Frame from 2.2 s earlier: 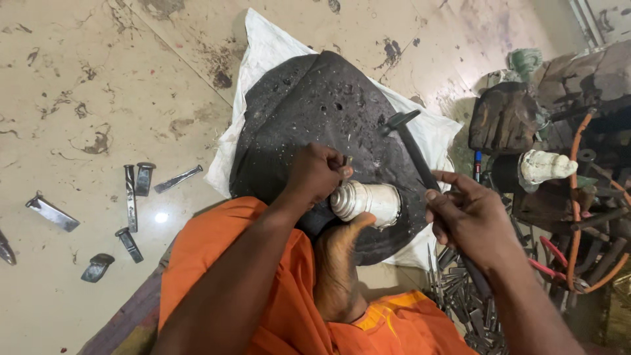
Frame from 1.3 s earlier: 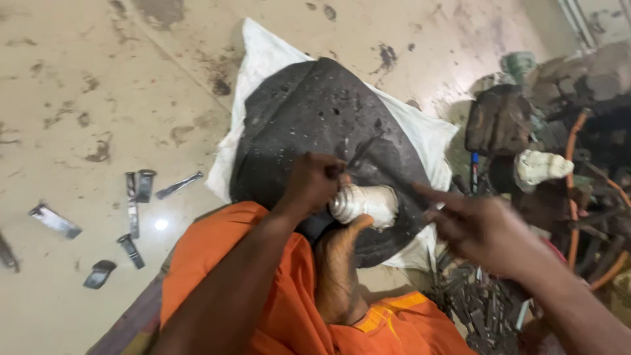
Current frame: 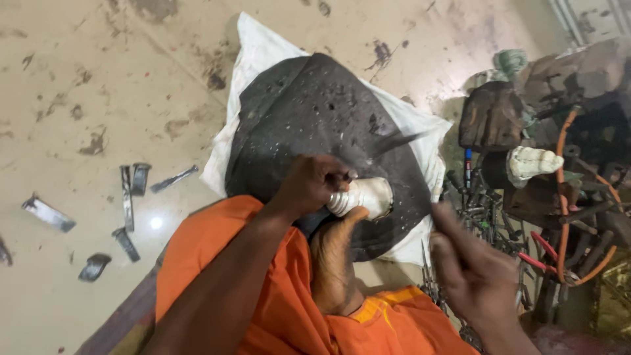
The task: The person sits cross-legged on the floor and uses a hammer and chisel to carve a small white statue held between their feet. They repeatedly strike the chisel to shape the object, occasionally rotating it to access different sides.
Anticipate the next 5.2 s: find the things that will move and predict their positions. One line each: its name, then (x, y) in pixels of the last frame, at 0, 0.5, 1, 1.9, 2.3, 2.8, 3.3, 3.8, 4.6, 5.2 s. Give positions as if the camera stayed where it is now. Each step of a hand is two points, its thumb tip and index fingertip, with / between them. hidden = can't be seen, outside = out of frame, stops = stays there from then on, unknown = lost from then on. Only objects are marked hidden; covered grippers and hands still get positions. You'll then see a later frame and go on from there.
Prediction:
dark metal hammer: (430, 205) (404, 229) (394, 244) (408, 179) (400, 186) (440, 169) (421, 197) (423, 206) (400, 239) (402, 257)
small steel chisel: (348, 179) (348, 183) (349, 190) (328, 165) (319, 161) (343, 170) (345, 174) (346, 179) (345, 193) (348, 197)
left hand: (347, 183)/(348, 175) (347, 193)/(344, 182) (339, 195)/(351, 183) (337, 170)/(336, 163) (330, 161)/(325, 164) (345, 175)/(333, 180) (349, 180)/(339, 179) (348, 183)/(347, 173) (345, 190)/(353, 183) (340, 199)/(350, 189)
right hand: (435, 239)/(440, 207) (415, 257)/(420, 227) (406, 270)/(412, 243) (380, 183)/(398, 180) (377, 187)/(395, 186) (436, 175)/(438, 145) (438, 204)/(428, 189) (428, 233)/(429, 198) (411, 269)/(416, 238) (400, 276)/(412, 250)

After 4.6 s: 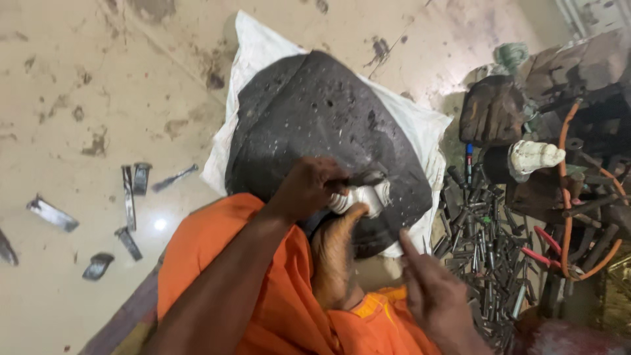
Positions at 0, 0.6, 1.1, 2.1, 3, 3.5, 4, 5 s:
dark metal hammer: (399, 235) (401, 252) (415, 233) (398, 185) (413, 173) (412, 194) (447, 179) (407, 228)
small steel chisel: (344, 189) (347, 193) (329, 168) (327, 161) (323, 162) (337, 165) (338, 172) (341, 181)
left hand: (344, 186)/(352, 179) (339, 196)/(349, 186) (332, 174)/(328, 164) (333, 165)/(330, 162) (333, 166)/(330, 165) (343, 173)/(334, 171) (340, 174)/(341, 165) (337, 187)/(342, 179)
right hand: (411, 264)/(415, 233) (400, 271)/(412, 246) (387, 232)/(399, 233) (376, 186)/(389, 183) (399, 184)/(405, 180) (420, 199)/(420, 174) (435, 206)/(434, 179) (413, 249)/(418, 219)

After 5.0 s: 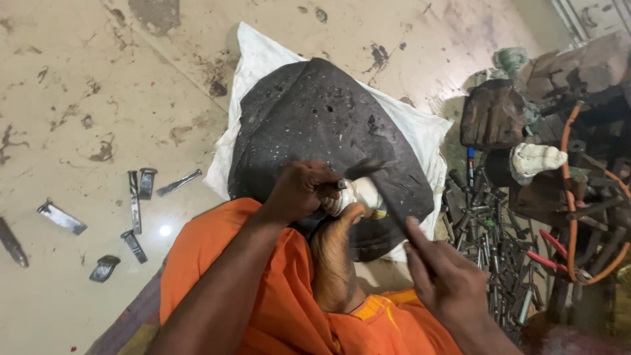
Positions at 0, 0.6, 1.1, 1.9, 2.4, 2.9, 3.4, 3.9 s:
dark metal hammer: (406, 232) (441, 236) (393, 196) (419, 199) (419, 194) (396, 181) (407, 183) (431, 200)
small steel chisel: (340, 185) (313, 165) (304, 180) (315, 178) (339, 181) (332, 171) (324, 161) (352, 171)
small white carved statue: (356, 197) (356, 197) (350, 197) (370, 191) (371, 204) (365, 207) (365, 205) (371, 206)
left hand: (336, 192)/(341, 183) (313, 163)/(313, 163) (309, 190)/(299, 175) (322, 181)/(314, 171) (346, 187)/(339, 177) (340, 199)/(338, 179) (337, 159)/(338, 157) (355, 174)/(350, 175)
right hand: (412, 253)/(417, 223) (415, 252)/(426, 241) (365, 197)/(383, 195) (398, 194)/(410, 193) (393, 199)/(407, 185) (383, 194)/(397, 178) (394, 190)/(406, 190) (430, 199)/(427, 174)

